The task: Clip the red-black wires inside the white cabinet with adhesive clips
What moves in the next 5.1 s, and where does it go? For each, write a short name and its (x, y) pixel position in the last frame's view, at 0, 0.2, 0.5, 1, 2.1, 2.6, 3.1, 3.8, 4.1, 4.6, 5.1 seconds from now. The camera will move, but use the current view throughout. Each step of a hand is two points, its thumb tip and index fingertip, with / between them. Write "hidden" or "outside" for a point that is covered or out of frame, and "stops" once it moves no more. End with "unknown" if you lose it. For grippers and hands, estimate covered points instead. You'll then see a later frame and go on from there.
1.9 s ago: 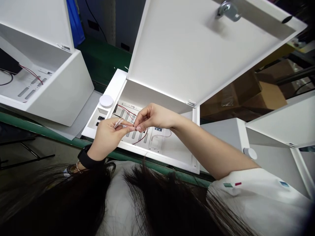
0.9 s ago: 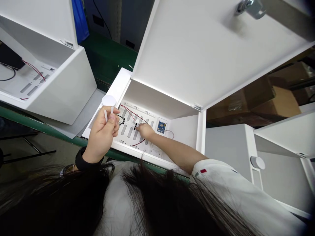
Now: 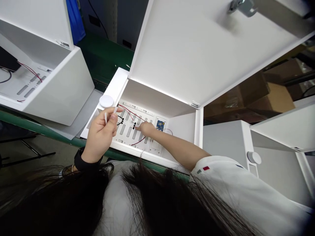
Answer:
red-black wires: (136, 116) (136, 116) (136, 116) (136, 116) (136, 116) (136, 116) (139, 117) (139, 118) (138, 120) stops
white adhesive clip backing strip: (110, 115) (111, 117) (111, 118) (111, 118) (115, 124) (113, 112) (114, 113) (115, 113) (115, 113) (120, 120) (132, 133)
small black adhesive clip: hidden hidden hidden hidden (138, 126) (148, 125) (147, 129) (145, 131) stops
left hand: (117, 113)/(122, 111) (121, 116)/(124, 110) (122, 116)/(125, 111) (121, 116)/(125, 111) (136, 126)/(131, 116) (117, 113)/(118, 106) (118, 115)/(120, 105) (119, 116)/(122, 106) (120, 115)/(122, 105) (126, 120)/(126, 106) (139, 135)/(139, 124)

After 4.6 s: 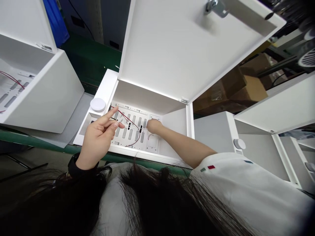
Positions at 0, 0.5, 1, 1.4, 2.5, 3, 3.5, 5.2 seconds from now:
white adhesive clip backing strip: (113, 123) (126, 134) hidden hidden hidden hidden hidden hidden
small black adhesive clip: hidden (133, 132) (146, 121) (141, 127) (141, 127) (141, 126) (141, 126) hidden
left hand: (119, 122)/(118, 107) (134, 136)/(133, 124) (117, 123)/(113, 113) (117, 124)/(113, 114) (119, 124)/(115, 114) stops
right hand: (147, 127)/(147, 126) (133, 137)/(131, 134) (147, 123)/(145, 123) (146, 131)/(142, 132) (140, 132)/(140, 132) (150, 133)/(146, 131) (152, 135)/(147, 132) (135, 129)/(126, 126)

